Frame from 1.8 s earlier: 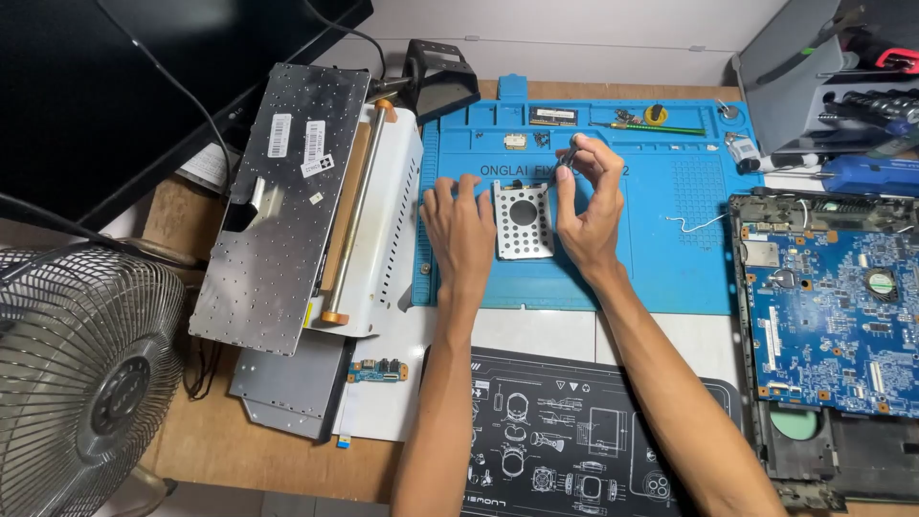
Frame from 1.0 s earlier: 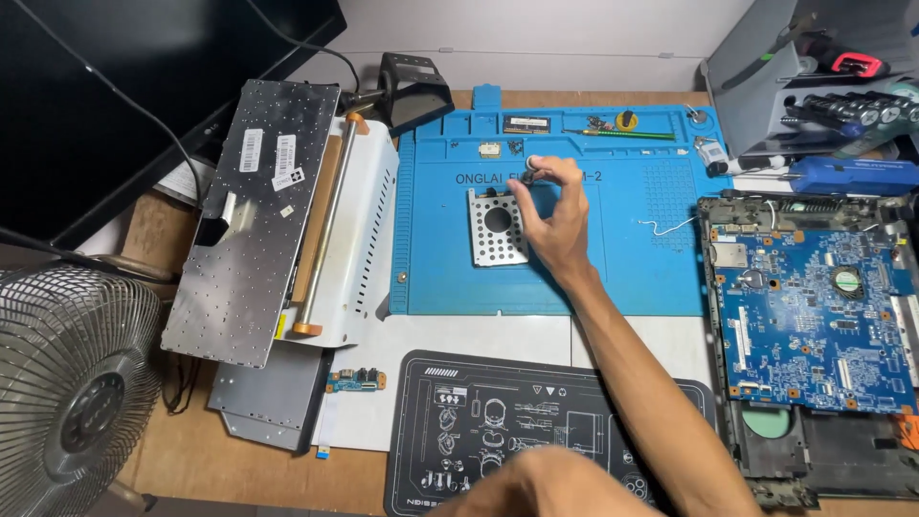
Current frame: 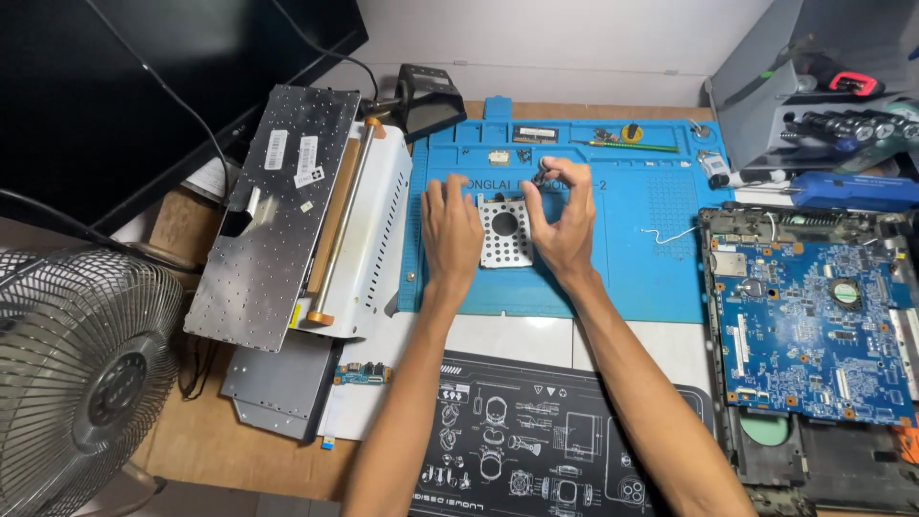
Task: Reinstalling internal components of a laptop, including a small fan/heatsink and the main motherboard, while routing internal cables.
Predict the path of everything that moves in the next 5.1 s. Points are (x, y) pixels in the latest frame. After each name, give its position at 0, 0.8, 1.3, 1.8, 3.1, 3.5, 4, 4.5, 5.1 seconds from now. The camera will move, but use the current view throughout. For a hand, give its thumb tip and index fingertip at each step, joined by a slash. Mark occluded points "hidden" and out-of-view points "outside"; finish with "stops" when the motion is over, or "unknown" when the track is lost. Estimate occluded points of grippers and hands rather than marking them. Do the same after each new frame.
black precision screwdriver: (544, 175) (543, 166) (537, 169) (535, 168) (529, 173) (527, 171) (548, 166) (525, 176) (521, 179)
left hand: (463, 199)/(466, 185) (447, 218)/(454, 194) (457, 215)/(456, 210) (459, 215)/(457, 217) (463, 216)/(468, 211) (470, 216)/(472, 213) (473, 217)/(476, 214) (480, 214)/(485, 200) (477, 211)/(484, 192)
right hand: (529, 182)/(549, 158) (534, 178)/(554, 152) (527, 180)/(548, 155) (532, 180)/(542, 156) (521, 184)/(534, 155) (519, 184)/(532, 152) (536, 174)/(548, 155) (513, 180)/(523, 161) (505, 186)/(514, 167)

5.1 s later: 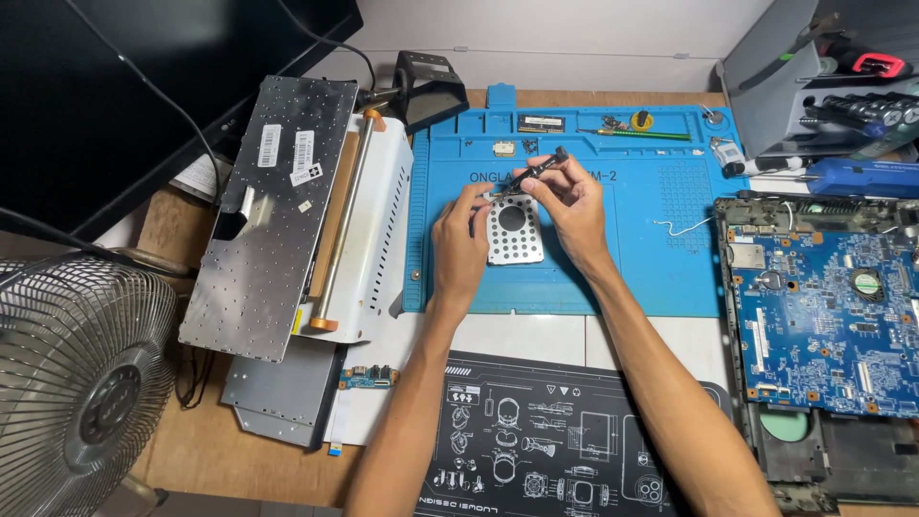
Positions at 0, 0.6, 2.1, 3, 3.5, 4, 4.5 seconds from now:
black precision screwdriver: (533, 172) (532, 174) (564, 171) (521, 195) (499, 210) stops
left hand: (486, 207)/(493, 187) (487, 209)/(495, 191) (541, 262)/(496, 169) (523, 251)/(484, 187) (506, 250)/(484, 187) stops
right hand: (516, 180)/(524, 159) (514, 182)/(524, 163) (553, 176)/(559, 157) (511, 208)/(513, 182) (490, 223)/(495, 204) stops

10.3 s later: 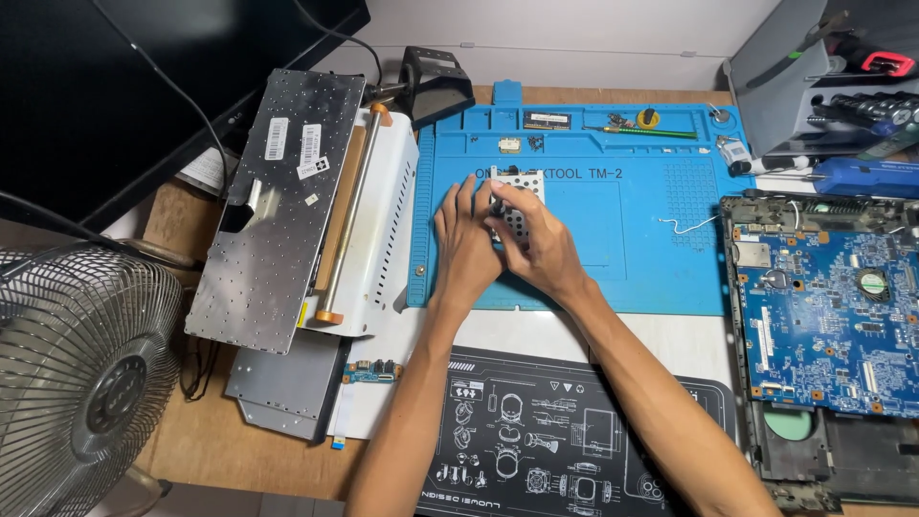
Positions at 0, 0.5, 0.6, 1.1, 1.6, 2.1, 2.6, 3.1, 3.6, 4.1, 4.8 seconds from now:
black precision screwdriver: (495, 205) (497, 205) (496, 205) (498, 205) (496, 207) (497, 208) (498, 205) (597, 154) (574, 174) stops
left hand: (508, 240)/(488, 184) (507, 235)/(489, 183) (508, 235)/(489, 183) (507, 238)/(488, 182) (510, 235)/(490, 181) (517, 238)/(490, 182) (510, 237)/(489, 184) (541, 248)/(489, 184) stops
right hand: (487, 220)/(490, 184) (488, 227)/(495, 188) (489, 228)/(495, 189) (488, 220)/(492, 182) (487, 226)/(493, 189) (489, 226)/(493, 188) (487, 222)/(492, 183) (588, 167)/(604, 129) (570, 179)/(576, 140) (572, 180)/(566, 164) (560, 180)/(568, 164)

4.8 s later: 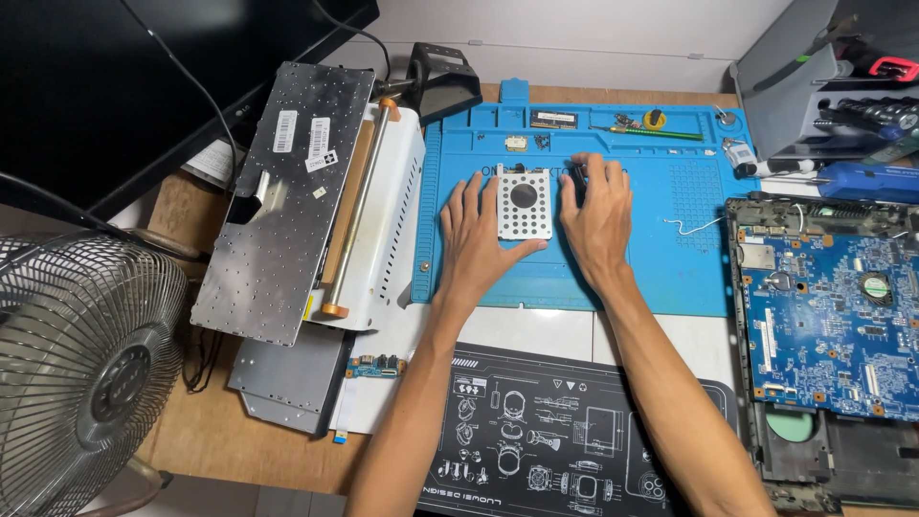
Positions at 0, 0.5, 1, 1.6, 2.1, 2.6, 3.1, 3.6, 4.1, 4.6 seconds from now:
perforated metal hard drive caddy: (524, 204) (524, 204) (524, 204) (524, 205) (522, 203) (516, 206) (507, 204) (490, 181) (503, 191) (424, 351)
black precision screwdriver: (577, 180) (576, 178) (573, 178) (562, 187) (555, 197) (555, 198) (546, 187) (534, 207) (542, 217) (471, 343)
left hand: (547, 248)/(496, 182) (547, 249)/(495, 182) (547, 247)/(498, 180) (544, 244)/(508, 179) (539, 246)/(516, 178) (495, 201)/(478, 163) (479, 193)/(471, 172) (460, 183)/(448, 163) (472, 220)/(463, 191) (394, 413)/(377, 402)
right hand: (566, 179)/(575, 163) (564, 182)/(574, 163) (571, 180)/(573, 160) (558, 177)/(559, 172) (543, 190)/(554, 202) (540, 191)/(537, 186) (542, 189)/(531, 180) (489, 226)/(525, 169) (508, 219)/(539, 165) (435, 354)/(446, 294)

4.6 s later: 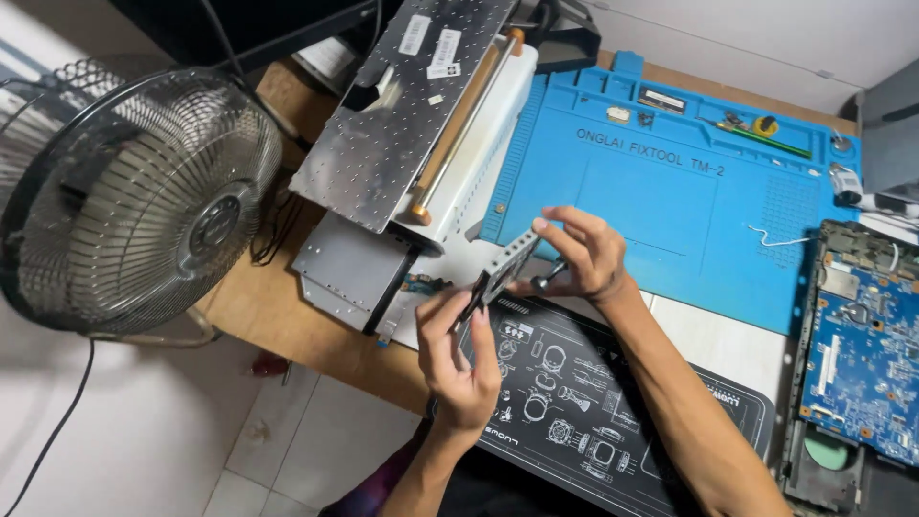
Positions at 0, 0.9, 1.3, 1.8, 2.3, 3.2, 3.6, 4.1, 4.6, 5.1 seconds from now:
perforated metal hard drive caddy: (503, 270) (346, 256) stops
black precision screwdriver: (549, 276) hidden hidden (444, 317) (475, 313) (632, 221) (703, 197) (685, 167) (732, 160) (732, 160)
small blue port circuit board: (424, 284) hidden hidden (430, 287) (456, 285) (597, 200) (607, 195) (607, 195) (607, 195) (614, 190)
white ribbon cable with blue ends: (393, 317) (393, 317) (393, 317) (416, 297) (426, 289) (571, 239) (631, 210) (639, 203) (655, 203) (691, 220)
left hand: (473, 310)/(464, 292) (306, 260)/(299, 247) (316, 253)/(306, 244) (406, 309)/(404, 291) (427, 311)/(414, 289) (592, 224)/(584, 215) (630, 167)/(634, 148) (617, 158)/(618, 144) (627, 164)/(625, 150) (618, 200)/(625, 167)
right hand: (507, 279)/(540, 221) (384, 301)/(386, 251) (389, 310)/(379, 248) (452, 310)/(443, 281) (484, 308)/(473, 274) (608, 211)/(612, 184) (677, 177)/(701, 160) (674, 193)/(674, 166) (620, 196)/(646, 166) (684, 177)/(689, 173)

